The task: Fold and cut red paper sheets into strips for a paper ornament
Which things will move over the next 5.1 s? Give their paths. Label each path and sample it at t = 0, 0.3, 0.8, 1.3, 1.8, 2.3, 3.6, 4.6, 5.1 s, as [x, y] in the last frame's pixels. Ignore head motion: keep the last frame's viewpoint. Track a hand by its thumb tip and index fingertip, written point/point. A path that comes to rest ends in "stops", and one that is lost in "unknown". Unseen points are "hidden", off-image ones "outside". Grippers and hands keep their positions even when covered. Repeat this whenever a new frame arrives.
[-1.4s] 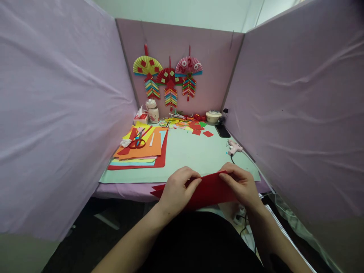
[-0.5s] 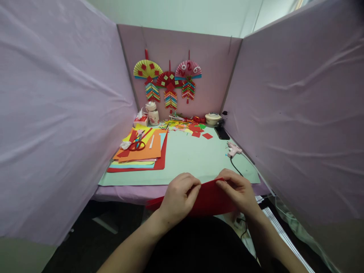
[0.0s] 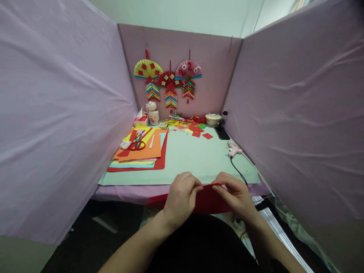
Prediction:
stack of red paper sheets: [200, 200] [201, 198] [201, 198] [202, 202] [205, 195] [208, 194] [213, 190] [209, 189] [206, 189]
left hand: [199, 185]/[201, 191] [197, 184]/[199, 189] [194, 185]/[195, 193] [194, 187]/[193, 195] [189, 181]/[187, 185] [185, 179]/[182, 186] [174, 177]/[177, 181] [167, 174]/[168, 177] [164, 175]/[167, 176]
right hand: [214, 186]/[213, 190] [217, 186]/[215, 188] [221, 188]/[218, 189] [223, 188]/[221, 188] [228, 177]/[227, 179] [238, 173]/[237, 177] [250, 168]/[251, 170] [237, 162]/[238, 162] [235, 164]/[235, 163]

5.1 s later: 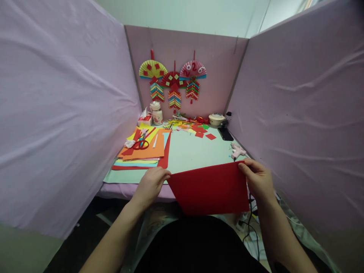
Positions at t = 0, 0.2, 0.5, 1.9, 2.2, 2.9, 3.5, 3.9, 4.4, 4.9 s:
stack of red paper sheets: [209, 190] [201, 186] [196, 184] [183, 193] [184, 195] [184, 194] [180, 196] [180, 196] [183, 196] [201, 192]
left hand: [168, 174]/[171, 175] [187, 173]/[186, 162] [193, 167]/[193, 169] [205, 178]/[205, 182] [205, 178]/[205, 182] [207, 179]/[207, 183] [209, 179]/[208, 183] [208, 178]/[208, 182] [209, 179]/[209, 184] [201, 189]/[203, 177]
right hand: [239, 164]/[239, 164] [228, 164]/[229, 165] [224, 165]/[225, 157] [214, 174]/[212, 179] [214, 174]/[213, 179] [217, 174]/[215, 180] [216, 175]/[216, 178] [216, 175]/[216, 175] [220, 174]/[219, 180] [229, 169]/[226, 174]

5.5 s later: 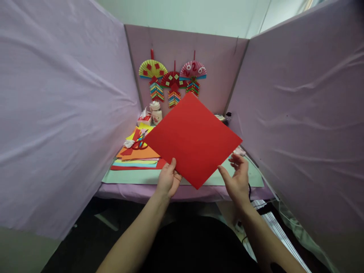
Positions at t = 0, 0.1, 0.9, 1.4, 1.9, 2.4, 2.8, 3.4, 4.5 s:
stack of red paper sheets: [194, 140] [190, 139] [198, 146] [185, 141] [195, 154] [198, 157] [197, 158] [198, 155] [196, 150]
left hand: [175, 156]/[178, 152] [175, 157]/[176, 152] [175, 164]/[176, 161] [181, 158]/[178, 155] [183, 161]/[182, 156] [187, 173]/[194, 165] [185, 173]/[191, 169] [181, 159]/[178, 153] [181, 149]/[178, 144]
right hand: [220, 166]/[234, 155] [212, 167]/[217, 159] [217, 161]/[214, 158] [205, 168]/[208, 153] [218, 164]/[211, 155] [215, 170]/[207, 164] [215, 173]/[207, 167] [219, 161]/[218, 160] [216, 154]/[217, 153]

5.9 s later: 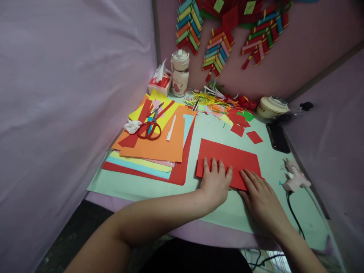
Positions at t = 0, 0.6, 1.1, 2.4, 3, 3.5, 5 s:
left hand: [232, 184]/[231, 166] [236, 192]/[233, 170] unknown
right hand: [239, 190]/[240, 172] [228, 162]/[220, 154] [227, 162]/[220, 155] [231, 194]/[234, 167] [228, 197]/[234, 169] [229, 195]/[233, 168] [230, 191]/[229, 163]

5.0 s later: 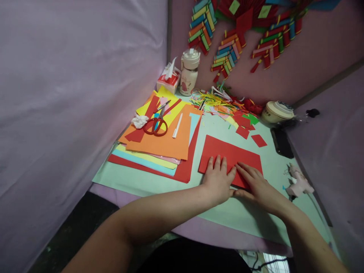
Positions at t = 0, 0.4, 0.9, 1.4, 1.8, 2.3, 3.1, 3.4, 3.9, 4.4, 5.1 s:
stack of red paper sheets: [231, 162] [233, 162] [235, 163] [236, 163] [235, 161] [235, 162] [239, 163] [237, 163] [240, 162] [234, 163] [234, 162]
right hand: [234, 191]/[235, 164] [237, 200]/[244, 169] [238, 201]/[243, 173] stops

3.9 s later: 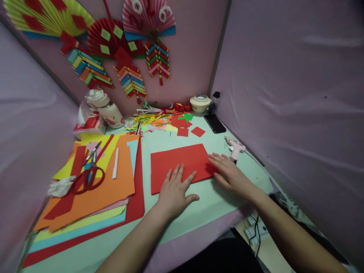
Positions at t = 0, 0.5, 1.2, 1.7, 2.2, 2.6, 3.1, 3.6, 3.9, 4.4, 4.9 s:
right hand: [217, 175]/[207, 161] [196, 164]/[189, 157] [197, 166]/[190, 158] [200, 165]/[192, 158] [201, 165]/[192, 158] [200, 159]/[192, 155] [226, 155]/[215, 148] [217, 184]/[212, 171] [217, 183]/[212, 171] [224, 177]/[215, 173] [232, 175]/[227, 172]

